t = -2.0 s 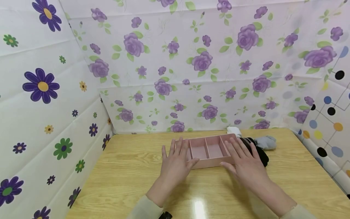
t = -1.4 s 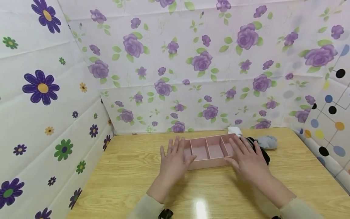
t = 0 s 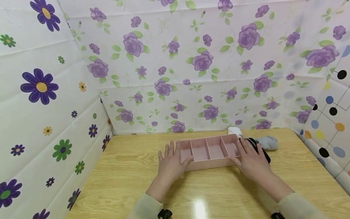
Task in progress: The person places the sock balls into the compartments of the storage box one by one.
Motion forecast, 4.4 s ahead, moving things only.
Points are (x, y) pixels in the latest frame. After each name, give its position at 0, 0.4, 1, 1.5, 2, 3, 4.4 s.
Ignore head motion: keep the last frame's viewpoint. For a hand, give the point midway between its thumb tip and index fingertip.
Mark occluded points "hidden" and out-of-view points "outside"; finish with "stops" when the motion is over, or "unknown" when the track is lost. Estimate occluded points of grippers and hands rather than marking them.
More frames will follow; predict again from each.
pink divided storage box: (208, 153) (207, 152) (203, 152) (201, 153) (197, 153) stops
left hand: (183, 147) (182, 147) (177, 147) (174, 146) stops
right hand: (229, 147) (228, 148) (225, 150) (224, 152) (221, 152) (231, 136) (230, 130)

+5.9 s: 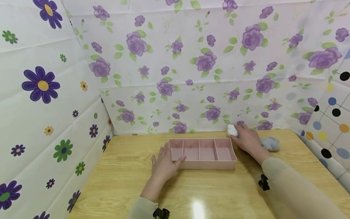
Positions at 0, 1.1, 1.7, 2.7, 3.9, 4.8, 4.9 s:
white sock ball: (232, 130) (227, 137) (223, 146) (224, 154) stops
right hand: (229, 130) (223, 137) (219, 145) (225, 143) (239, 138) stops

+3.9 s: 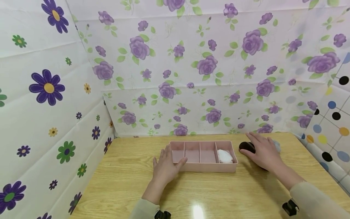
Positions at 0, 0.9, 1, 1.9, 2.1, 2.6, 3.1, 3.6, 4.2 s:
brown striped sock ball: (247, 147) (247, 147) (247, 147) (247, 149) (247, 149) (247, 148) (247, 146) (247, 143) (245, 140)

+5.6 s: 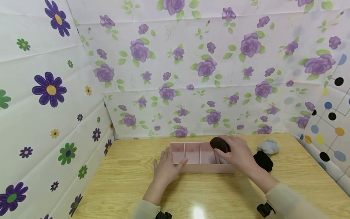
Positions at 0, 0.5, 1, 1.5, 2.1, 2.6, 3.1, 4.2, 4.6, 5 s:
brown striped sock ball: (220, 145) (212, 148) (210, 152) (207, 157) stops
right hand: (214, 142) (205, 145) (203, 149) (203, 149) (216, 146) (232, 148) (242, 149) (255, 156) stops

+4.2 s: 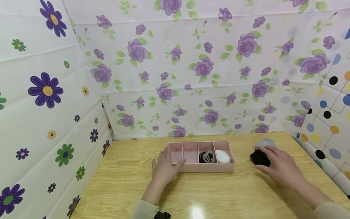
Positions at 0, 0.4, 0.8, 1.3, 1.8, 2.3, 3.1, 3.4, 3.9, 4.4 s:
black sock ball: (260, 159) (260, 159) (260, 160) (259, 160) (258, 162) (256, 162) (256, 161) (256, 161) (255, 158) (249, 152)
right hand: (252, 155) (254, 156) (253, 158) (252, 159) (254, 162) (249, 160) (248, 159) (248, 159) (248, 155) (243, 151)

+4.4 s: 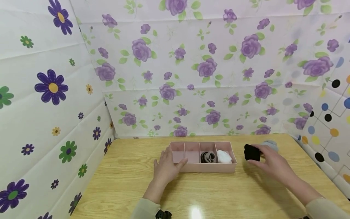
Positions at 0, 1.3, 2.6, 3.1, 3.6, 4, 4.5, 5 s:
black sock ball: (252, 153) (217, 144) (195, 146) (193, 149) (192, 155) stops
right hand: (245, 152) (212, 143) (191, 146) (189, 148) (189, 148) (193, 145) (202, 143) (214, 141)

